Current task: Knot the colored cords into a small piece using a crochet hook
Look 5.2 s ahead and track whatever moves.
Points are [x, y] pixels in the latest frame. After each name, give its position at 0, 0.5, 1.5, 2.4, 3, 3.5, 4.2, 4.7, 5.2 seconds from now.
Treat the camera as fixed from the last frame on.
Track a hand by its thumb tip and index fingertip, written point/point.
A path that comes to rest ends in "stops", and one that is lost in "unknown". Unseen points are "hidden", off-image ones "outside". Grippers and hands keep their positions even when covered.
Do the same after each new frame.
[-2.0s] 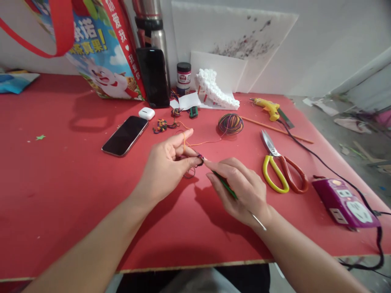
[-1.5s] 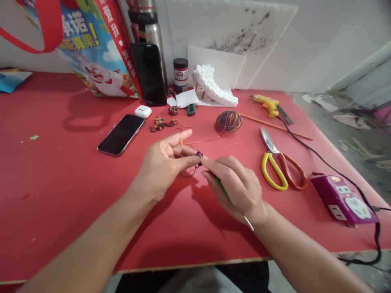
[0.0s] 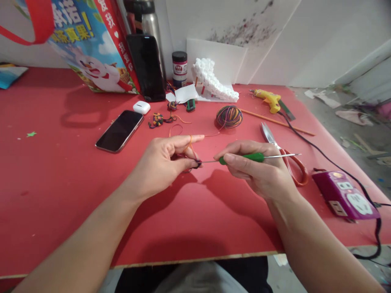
green-handled crochet hook: [243, 159] [241, 159] [236, 175] [258, 163] [238, 159] [241, 159] [247, 170] [241, 179] [245, 171]
small knotted piece of colored cord: [197, 164] [204, 162] [207, 160] [193, 166] [202, 163] [205, 166] [200, 167] [197, 161] [198, 163]
left hand: [203, 160]/[205, 136] [214, 160]/[207, 130] [216, 158]/[202, 124] [200, 164]/[206, 136] [212, 162]/[205, 132] [212, 165]/[210, 135] [207, 166]/[208, 142] [210, 162]/[198, 132] [210, 162]/[198, 132]
right hand: [222, 156]/[218, 161] [227, 151]/[219, 154] [217, 168]/[208, 157] [239, 157]/[230, 158] [226, 150]/[217, 151] [227, 152]/[220, 156] [222, 163]/[219, 173] [217, 170]/[206, 173] [221, 160]/[215, 169]

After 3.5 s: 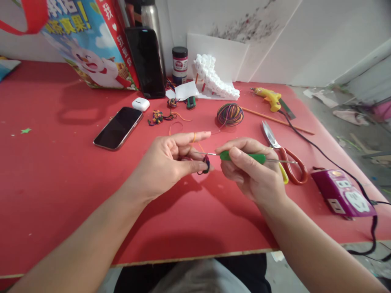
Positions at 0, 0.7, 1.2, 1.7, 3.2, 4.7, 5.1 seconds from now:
green-handled crochet hook: [243, 157] [249, 168] [243, 177] [247, 169] [250, 157] [234, 182] [244, 163]
small knotted piece of colored cord: [206, 164] [200, 165] [197, 159] [198, 161] [205, 169] [199, 155] [200, 161]
left hand: [213, 163]/[211, 133] [208, 164]/[209, 139] [211, 160]/[199, 130] [211, 160]/[199, 129] [210, 166]/[210, 137] [205, 154]/[198, 120] [206, 159]/[205, 132]
right hand: [229, 149]/[222, 154] [224, 161]/[221, 171] [219, 168]/[207, 171] [223, 158]/[217, 167] [229, 153]/[228, 161] [213, 166]/[204, 164] [222, 156]/[219, 164]

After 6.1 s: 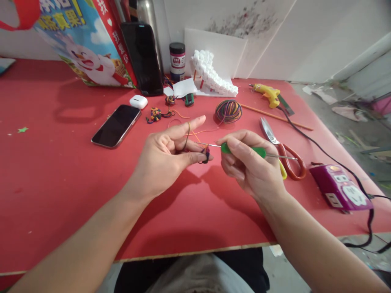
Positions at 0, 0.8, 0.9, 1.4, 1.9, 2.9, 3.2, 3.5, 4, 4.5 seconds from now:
green-handled crochet hook: [243, 151] [249, 155] [252, 155] [252, 151] [234, 155] [216, 146] [196, 128] [197, 121] [195, 116] [201, 124]
small knotted piece of colored cord: [205, 155] [198, 152] [197, 157] [203, 174] [209, 172] [214, 166] [200, 149] [200, 146] [198, 145] [202, 147]
left hand: [210, 153]/[204, 117] [207, 153]/[201, 114] [205, 155]/[203, 116] [212, 170]/[218, 133] [216, 175]/[212, 170] [222, 157]/[213, 170] [206, 136]/[196, 157] [202, 127]/[203, 146] [204, 124]/[207, 136] [206, 134]/[210, 138]
right hand: [226, 139]/[220, 146] [233, 143]/[224, 146] [236, 142]/[228, 149] [234, 142]/[229, 155] [210, 149]/[214, 155] [211, 140]/[208, 152] [201, 145]/[207, 149] [200, 147]/[205, 156] [199, 150]/[201, 145] [206, 144]/[207, 152]

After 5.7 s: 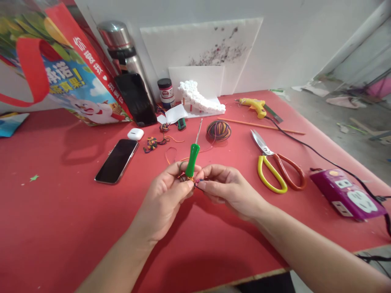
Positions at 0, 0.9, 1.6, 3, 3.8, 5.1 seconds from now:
right hand: [196, 183]/[198, 182] [196, 183]/[199, 183] [197, 187]/[197, 180] [198, 188]/[192, 178] [201, 187]/[190, 176] [204, 183]/[192, 174]

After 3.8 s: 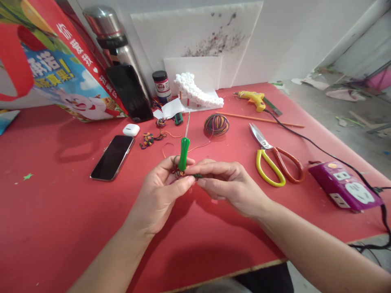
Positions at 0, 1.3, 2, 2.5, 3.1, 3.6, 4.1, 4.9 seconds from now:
green-handled crochet hook: [184, 155] [184, 155] [183, 155] [207, 175] [220, 167] [218, 169] [225, 169] [223, 175]
small knotted piece of colored cord: [195, 176] [195, 174] [194, 174] [196, 197] [197, 174] [198, 186] stops
left hand: [200, 176]/[192, 163] [199, 174]/[193, 164] [197, 174]/[192, 163] [206, 195]/[213, 185] [198, 181]/[197, 157] [204, 179]/[191, 160] [198, 181]/[195, 171] [196, 177]/[199, 186]
right hand: [197, 182]/[186, 171] [200, 178]/[188, 169] [199, 177]/[199, 173] [195, 180]/[193, 169] [219, 164]/[215, 164] [208, 174]/[212, 166] [211, 172]/[208, 168] [205, 185]/[204, 178]

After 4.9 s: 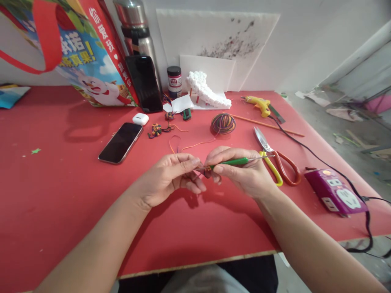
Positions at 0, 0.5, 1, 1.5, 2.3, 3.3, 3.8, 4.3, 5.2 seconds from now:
green-handled crochet hook: [231, 163] [227, 165] [228, 168] [225, 166] [226, 168] [226, 169] [226, 169] [225, 170] [240, 161]
small knotted piece of colored cord: [206, 172] [207, 170] [206, 169] [204, 168] [203, 168] [203, 170] [200, 166] stops
left hand: [207, 161]/[206, 172] [207, 163]/[202, 164] [208, 165]/[202, 168] [207, 172]/[203, 165] [205, 169]/[201, 165] [209, 163]/[199, 168] [202, 150]/[201, 161] [201, 154]/[203, 152] [199, 156]/[206, 151]
right hand: [213, 171]/[213, 163] [209, 167]/[205, 160] [209, 165]/[199, 156] [207, 165]/[203, 159] [206, 166]/[203, 162] [206, 167]/[203, 162] [208, 165]/[204, 158] [211, 167]/[205, 154] [229, 148]/[214, 163]

